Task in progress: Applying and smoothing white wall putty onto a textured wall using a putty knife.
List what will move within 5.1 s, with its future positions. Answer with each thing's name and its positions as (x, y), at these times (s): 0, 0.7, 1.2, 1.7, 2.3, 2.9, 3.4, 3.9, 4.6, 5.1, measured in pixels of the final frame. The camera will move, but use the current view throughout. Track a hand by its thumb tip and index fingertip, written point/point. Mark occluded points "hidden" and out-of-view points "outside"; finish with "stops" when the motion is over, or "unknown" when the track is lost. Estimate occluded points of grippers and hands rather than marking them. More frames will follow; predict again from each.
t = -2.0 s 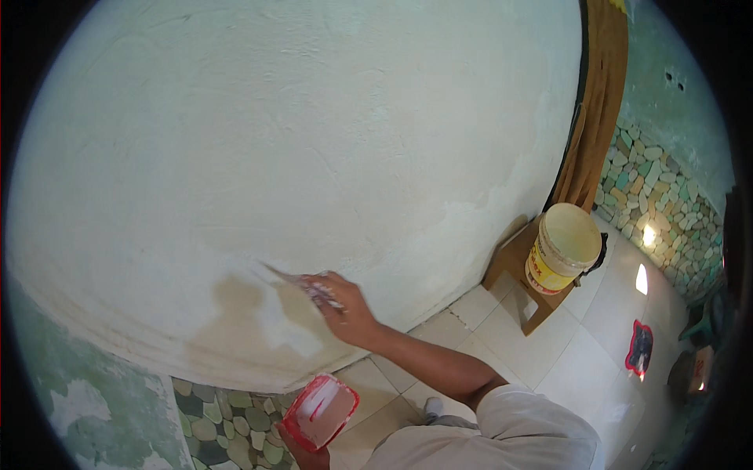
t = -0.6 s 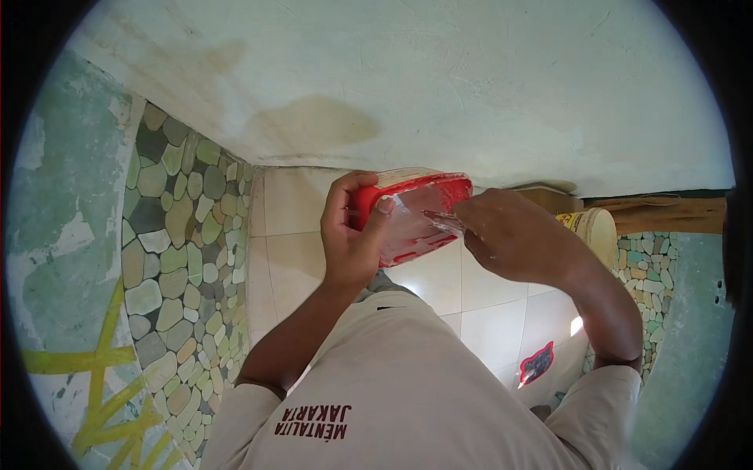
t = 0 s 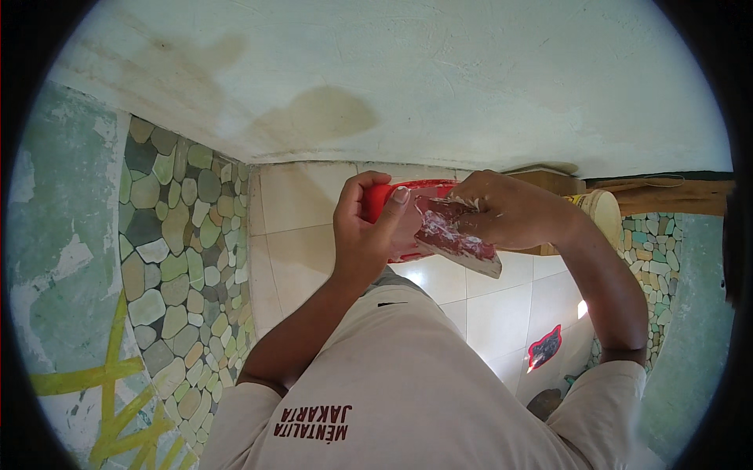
red plastic putty tub: (404, 219) (415, 209) (432, 197) (426, 180) (335, 146) (270, 138) (256, 139) (252, 141) (238, 140) (246, 144)
red putty knife: (455, 235) (455, 237) (463, 234) (538, 169) (581, 107) (566, 80) (579, 49) (562, 18) hidden (627, 5)
left hand: (403, 195)/(388, 182) (417, 195)/(406, 190) (413, 178)/(404, 177) (378, 149)/(388, 153) (271, 115)/(299, 118) (201, 115)/(244, 109) (195, 114)/(243, 107) (193, 116)/(237, 108) (219, 168)/(184, 121) (217, 148)/(204, 109)
right hand: (456, 225)/(452, 203) (465, 215)/(458, 205) (484, 219)/(469, 212) (557, 185)/(544, 158) (573, 129)/(581, 121) (555, 89)/(567, 88) (559, 49)/(582, 50) (535, 21)/(571, 20) unknown

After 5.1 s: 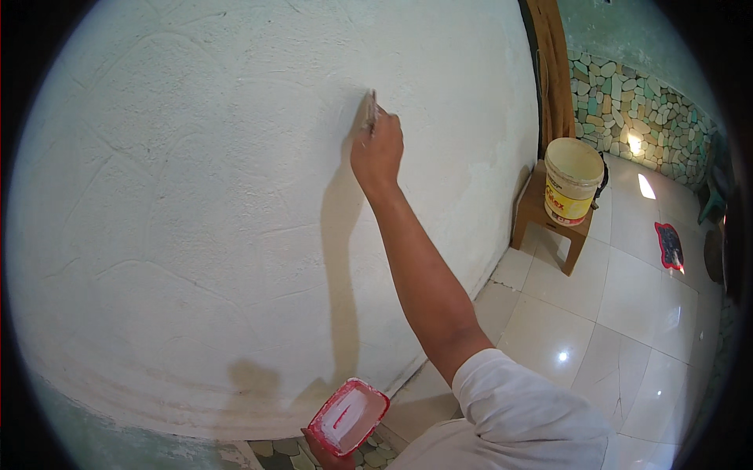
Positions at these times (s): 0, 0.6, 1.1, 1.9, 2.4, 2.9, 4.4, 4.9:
red plastic putty tub: (348, 417) (350, 415) (351, 417) (353, 418) (355, 423) (360, 428) (372, 423) (373, 420)
red putty knife: (371, 113) (213, 178) (384, 173) (295, 210) (295, 249) (423, 234) (388, 207) (392, 213)
left hand: (333, 431)/(303, 417) (303, 429)/(324, 412) (313, 432)/(318, 415) (304, 433)/(327, 415) (305, 438)/(328, 418) (308, 443)/(331, 421) (328, 444)/(343, 421) (321, 440)/(343, 415)
right hand: (364, 131)/(367, 106) (249, 199)/(218, 177) (383, 191)/(384, 163) (323, 229)/(311, 202) (320, 268)/(299, 249) (422, 242)/(424, 232) (383, 221)/(388, 202) (390, 232)/(396, 209)

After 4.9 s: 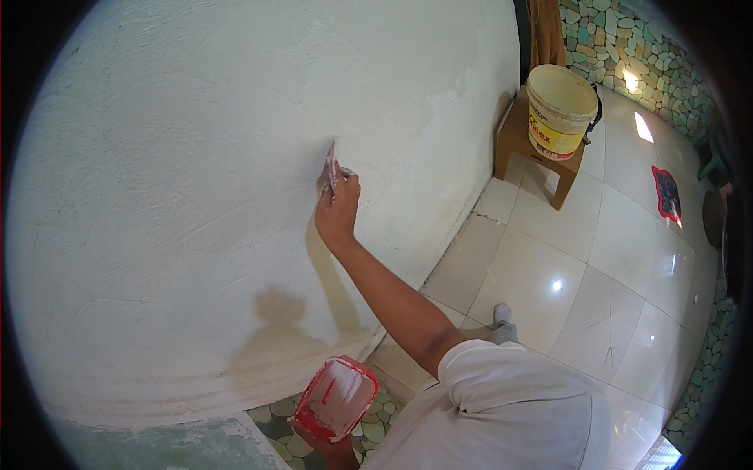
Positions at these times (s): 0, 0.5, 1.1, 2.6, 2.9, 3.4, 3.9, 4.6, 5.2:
red plastic putty tub: (337, 398) (336, 400) (339, 401) (314, 383) (309, 381) (311, 377) (313, 376) (322, 371) (327, 368)
red putty knife: (333, 167) (339, 164) (318, 186) (309, 377) (321, 359) (331, 358) (332, 364) (329, 376) (362, 368)
left hand: (288, 423)/(307, 395) (288, 424)/(307, 395) (290, 427)/(309, 397) (297, 406)/(296, 386) (305, 397)/(295, 383) (310, 382)/(297, 376) (312, 379)/(300, 372) (319, 370)/(310, 366) (320, 371)/(315, 366)
right hand: (333, 189)/(336, 162) (340, 188)/(343, 158) (314, 212)/(320, 178) (326, 377)/(307, 372) (333, 360)/(323, 355) (347, 357)/(335, 351) (335, 368)/(319, 354) (339, 385)/(320, 369) (354, 359)/(349, 337)

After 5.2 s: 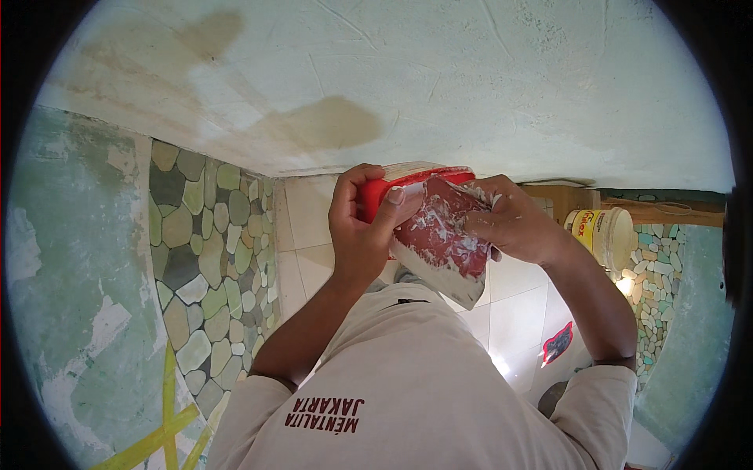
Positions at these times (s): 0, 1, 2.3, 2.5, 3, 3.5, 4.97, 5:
red plastic putty tub: (407, 197) (389, 186) (240, 195) (245, 190) (241, 182) (241, 181) (258, 185) (261, 184)
red putty knife: (444, 239) (521, 177) outside (587, 81) (563, 0) (573, 3) outside outside
left hand: (398, 193)/(381, 176) (327, 166)/(341, 160) (162, 197)/(204, 170) (168, 194)/(205, 165) (167, 182)/(202, 154) (192, 205)/(181, 160) (178, 177)/(215, 158) (183, 173)/(218, 156)
right hand: (461, 227)/(460, 194) (540, 200)/(535, 182) (492, 25)/outside (554, 82)/(600, 79) (520, 24)/(579, 4) (523, 23)/(590, 7) (535, 31)/(582, 4) (538, 24)/outside

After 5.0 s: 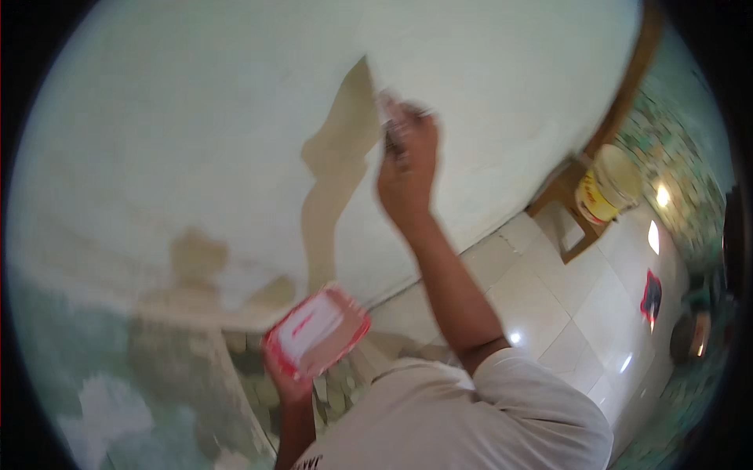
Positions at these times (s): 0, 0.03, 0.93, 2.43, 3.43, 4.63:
red plastic putty tub: (318, 331) (319, 330) (343, 325) (377, 334) (397, 335) (391, 335)
red putty knife: (386, 108) (387, 108) (354, 331) (390, 336) (406, 335) (424, 312)
left hand: (260, 344)/(280, 324) (262, 341)/(282, 323) (312, 323)/(314, 305) (342, 315)/(349, 307) (358, 307)/(371, 312) (354, 314)/(367, 318)
right hand: (397, 141)/(397, 101) (392, 140)/(386, 102) (378, 327)/(360, 326) (406, 325)/(387, 310) (418, 327)/(407, 314) (438, 321)/(426, 302)

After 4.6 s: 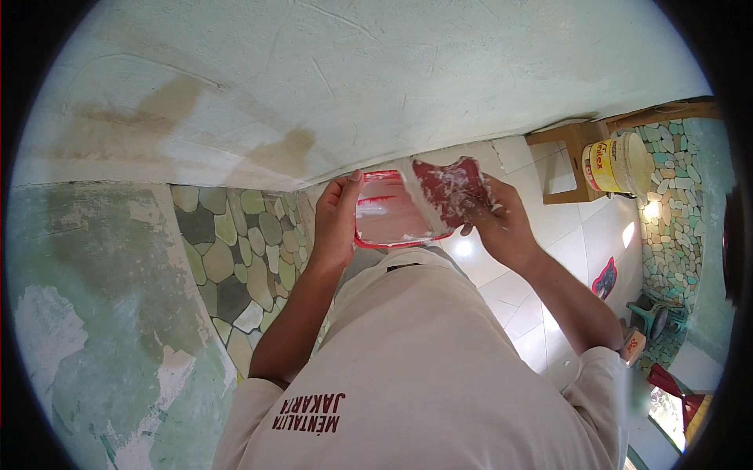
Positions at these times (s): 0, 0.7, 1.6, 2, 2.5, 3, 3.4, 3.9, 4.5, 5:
red plastic putty tub: (394, 210) (398, 203) (397, 195) (409, 190) (404, 176) (356, 195) (320, 208) (315, 243) (304, 259) (293, 275)
red putty knife: (447, 193) (443, 200) (440, 202) (435, 211) (436, 202) (453, 171) (451, 160) (453, 155) (461, 147) (439, 124)
left hand: (355, 173)/(366, 182) (366, 171)/(367, 176) (380, 167)/(378, 172) (384, 171)/(381, 176) (360, 162)/(364, 166) (301, 184)/(315, 181) (269, 203)/(286, 200) (271, 247)/(292, 233) (259, 271)/(276, 256) (247, 288)/(267, 269)
right hand: (462, 209)/(453, 182) (461, 223)/(457, 205) (452, 220)/(446, 218) (446, 226)/(438, 219) (459, 215)/(446, 209) (462, 198)/(463, 176) (454, 186)/(457, 169) (451, 178)/(457, 164) (449, 170)/(462, 157) (419, 130)/(425, 122)

